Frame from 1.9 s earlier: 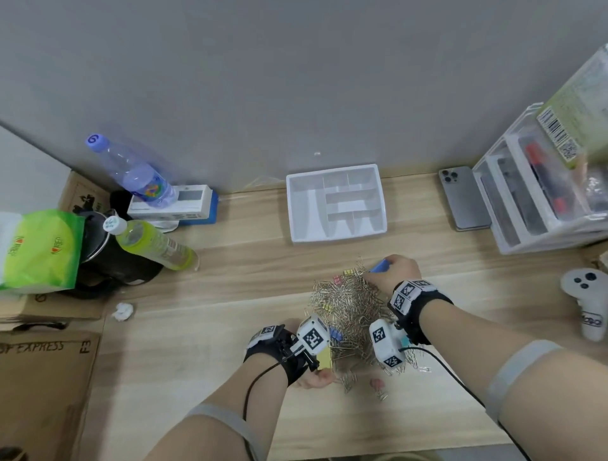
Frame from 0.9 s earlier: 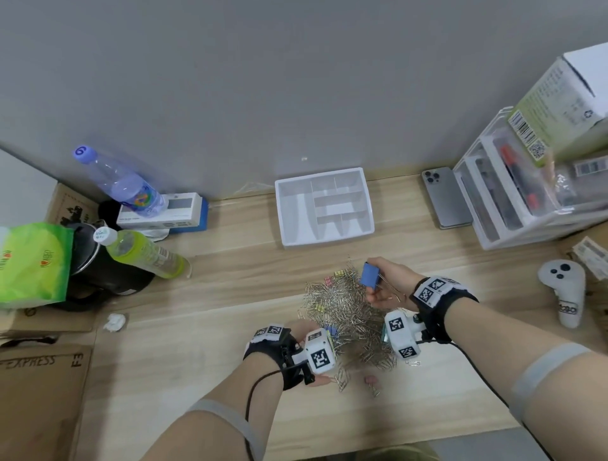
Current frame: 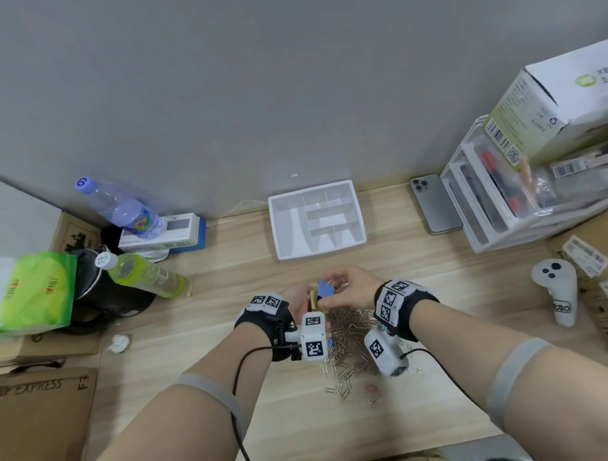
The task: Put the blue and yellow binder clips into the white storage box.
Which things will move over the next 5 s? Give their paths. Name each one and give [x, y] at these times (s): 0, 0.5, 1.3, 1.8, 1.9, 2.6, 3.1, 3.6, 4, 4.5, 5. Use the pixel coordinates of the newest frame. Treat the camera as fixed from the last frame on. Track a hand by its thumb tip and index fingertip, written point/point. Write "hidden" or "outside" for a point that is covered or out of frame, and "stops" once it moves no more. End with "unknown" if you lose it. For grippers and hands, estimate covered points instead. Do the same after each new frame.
large blue binder clip: [326, 289] [319, 298] [306, 312] [299, 301] [296, 293] [280, 237] [294, 233] [294, 236] [298, 239] [317, 213] [311, 208]
large yellow binder clip: [313, 298] [312, 310] [303, 321] [295, 312] [293, 304] [284, 248] [295, 246] [299, 244] [299, 251] [320, 225] [314, 218]
large teal binder clip: hidden hidden [383, 343] [378, 336] [377, 324] [343, 217] [343, 225] [343, 219] stops
left hand: [319, 293]/[327, 305] [324, 296]/[329, 300] [310, 308]/[307, 312] [302, 298]/[301, 302] [299, 290]/[299, 294] [289, 236]/[293, 242] [297, 233]/[309, 240] [297, 234]/[305, 240] [304, 236]/[308, 241] [304, 222]/[302, 234] [306, 213]/[321, 224]
right hand: [320, 304]/[320, 282] [317, 317]/[314, 285] [370, 343]/[388, 332] [372, 331]/[381, 329] [375, 319]/[381, 319] [344, 212]/[346, 210] [351, 210]/[341, 210] [348, 207]/[343, 192] [307, 223]/[316, 230] [327, 193]/[337, 206] [317, 195]/[327, 202]

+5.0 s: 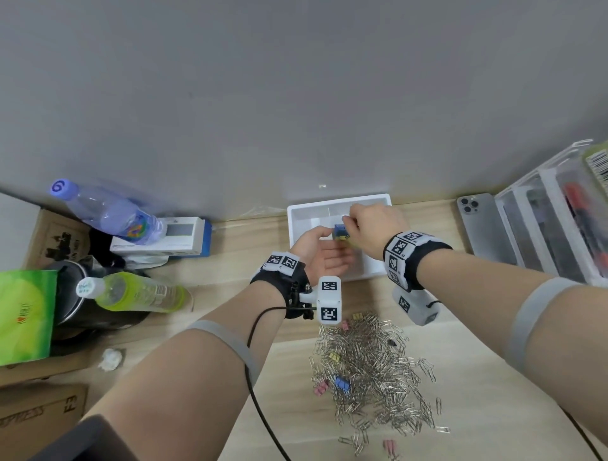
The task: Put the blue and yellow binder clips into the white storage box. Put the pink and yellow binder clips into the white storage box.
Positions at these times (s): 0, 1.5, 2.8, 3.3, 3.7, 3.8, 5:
small pink binder clip: [321, 387] hidden [324, 386] [319, 370] [307, 376] [302, 377] hidden
small pink binder clip: [344, 325] [344, 325] [351, 341] [322, 366] [310, 366] [306, 366] hidden
small yellow binder clip: [357, 317] [357, 317] hidden hidden hidden hidden [362, 337]
left hand: [334, 235]/[350, 249] [320, 347]/[318, 352] [314, 385]/[312, 386] [314, 366]/[326, 360] [322, 349]/[319, 367] [321, 351]/[311, 367] [340, 355]/[337, 355]
right hand: [349, 214]/[360, 224] [377, 330]/[369, 319] [354, 333]/[358, 345] [323, 361]/[329, 368] [317, 356]/[337, 360] [336, 332]/[350, 338] [361, 326]/[370, 344]

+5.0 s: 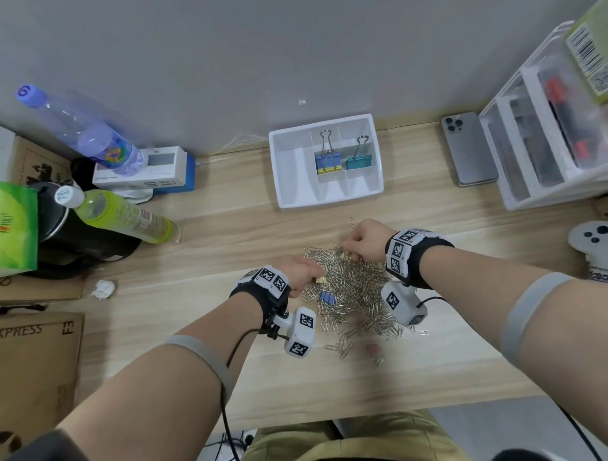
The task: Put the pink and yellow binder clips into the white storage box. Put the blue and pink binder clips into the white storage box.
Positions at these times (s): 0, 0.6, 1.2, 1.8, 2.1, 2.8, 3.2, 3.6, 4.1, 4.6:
small yellow binder clip: [321, 280] [332, 275] [335, 276] [341, 261] [341, 255] [347, 223] [350, 206] [353, 191] stops
small yellow binder clip: [346, 255] [346, 258] [345, 262] [349, 253] [349, 254] [353, 210] [355, 188] [362, 188] [371, 188] [371, 188]
left hand: [324, 272]/[322, 273] [329, 271]/[320, 271] [332, 271]/[320, 273] [335, 254]/[325, 259] [341, 249]/[340, 250] [337, 189]/[336, 183] [337, 186]/[336, 179] [325, 219]/[328, 213] [335, 294]/[323, 296] [333, 292]/[334, 295]
right hand: [344, 243]/[353, 258] [345, 257]/[355, 271] [328, 254]/[340, 263] [333, 253]/[333, 260] [328, 237]/[328, 249] [364, 175]/[354, 171] [363, 189]/[354, 190] [374, 194]/[360, 186] [367, 258]/[382, 256] [375, 267]/[383, 269]

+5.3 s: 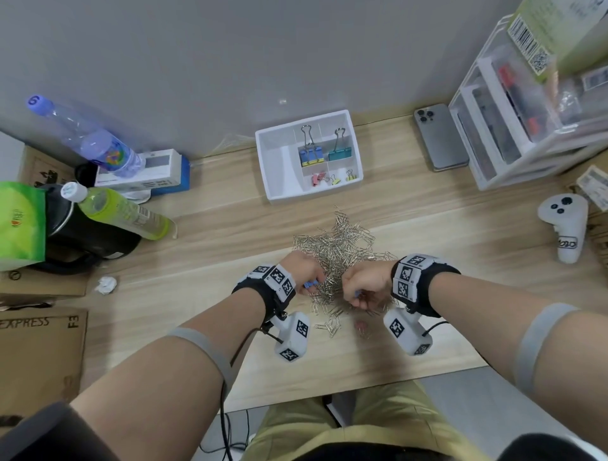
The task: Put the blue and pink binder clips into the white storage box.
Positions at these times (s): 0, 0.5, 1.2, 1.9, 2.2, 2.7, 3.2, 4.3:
small pink binder clip: [361, 327] [361, 327] hidden hidden hidden [338, 270] [316, 177] [321, 174]
small blue binder clip: [310, 284] [317, 287] [300, 289] [298, 283] [298, 280] [294, 254] [282, 185] [303, 146]
small blue binder clip: [358, 294] [319, 267] hidden hidden hidden hidden hidden [316, 140]
left hand: [313, 282]/[320, 282] [324, 262]/[328, 274] [316, 273]/[309, 282] [311, 268]/[307, 278] [311, 265]/[307, 274] [302, 243]/[302, 249] [281, 171]/[281, 171] [276, 127]/[285, 137]
right hand: [352, 303]/[352, 296] [342, 274]/[323, 272] [350, 333]/[368, 320] [347, 308]/[357, 301] [352, 315]/[351, 314] [334, 262]/[340, 270] [314, 179]/[319, 172] [327, 174]/[327, 172]

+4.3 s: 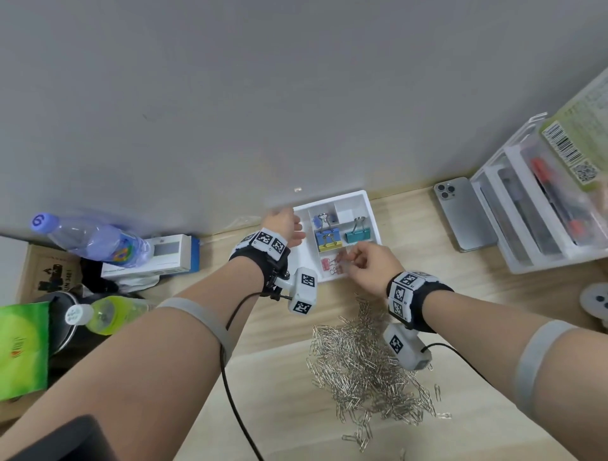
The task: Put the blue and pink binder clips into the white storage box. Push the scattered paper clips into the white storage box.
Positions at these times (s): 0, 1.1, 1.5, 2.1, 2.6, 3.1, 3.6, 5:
pile of silver paper clips: [364, 369] [367, 389] [367, 384] [372, 385] [369, 379] [367, 378] [369, 379] [361, 372]
left hand: [290, 214]/[301, 223] [337, 363]/[339, 342] [319, 355]/[311, 330] [336, 371]/[332, 342] [341, 377]/[326, 335] [318, 398]/[304, 353] [323, 403]/[316, 383] [350, 428]/[352, 416]
right hand: [348, 265]/[348, 263] [359, 365]/[340, 342] [377, 335]/[378, 307] [390, 361]/[385, 322] [381, 362]/[366, 328] [410, 379]/[397, 327] [409, 380]/[400, 338] [385, 386]/[385, 395]

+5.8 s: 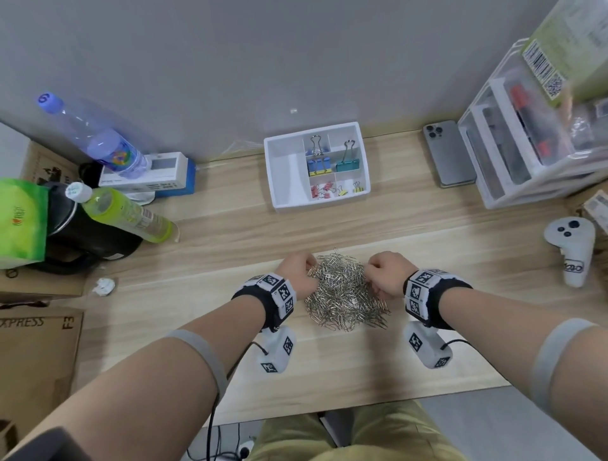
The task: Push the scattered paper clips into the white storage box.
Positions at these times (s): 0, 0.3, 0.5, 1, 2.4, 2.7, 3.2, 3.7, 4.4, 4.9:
white storage box: [316, 165] [316, 165] [316, 165] [317, 164] [281, 210] [262, 250] [249, 274] [250, 284] [258, 277] [260, 271]
left hand: [311, 282]/[314, 264] [314, 280]/[317, 260] [319, 276]/[322, 260] [276, 238]/[280, 241] [238, 241]/[216, 229] [218, 253]/[202, 243] [202, 289]/[203, 295] [207, 305]/[205, 308] [221, 309]/[222, 311] [224, 304]/[227, 305]
right hand: [367, 268]/[372, 282] [345, 264]/[342, 245] [338, 270]/[329, 256] [322, 221]/[320, 197] [310, 237]/[306, 234] [292, 262]/[289, 264] [339, 318]/[316, 253] [325, 322]/[310, 268] [325, 289]/[312, 275] [329, 279]/[321, 274]

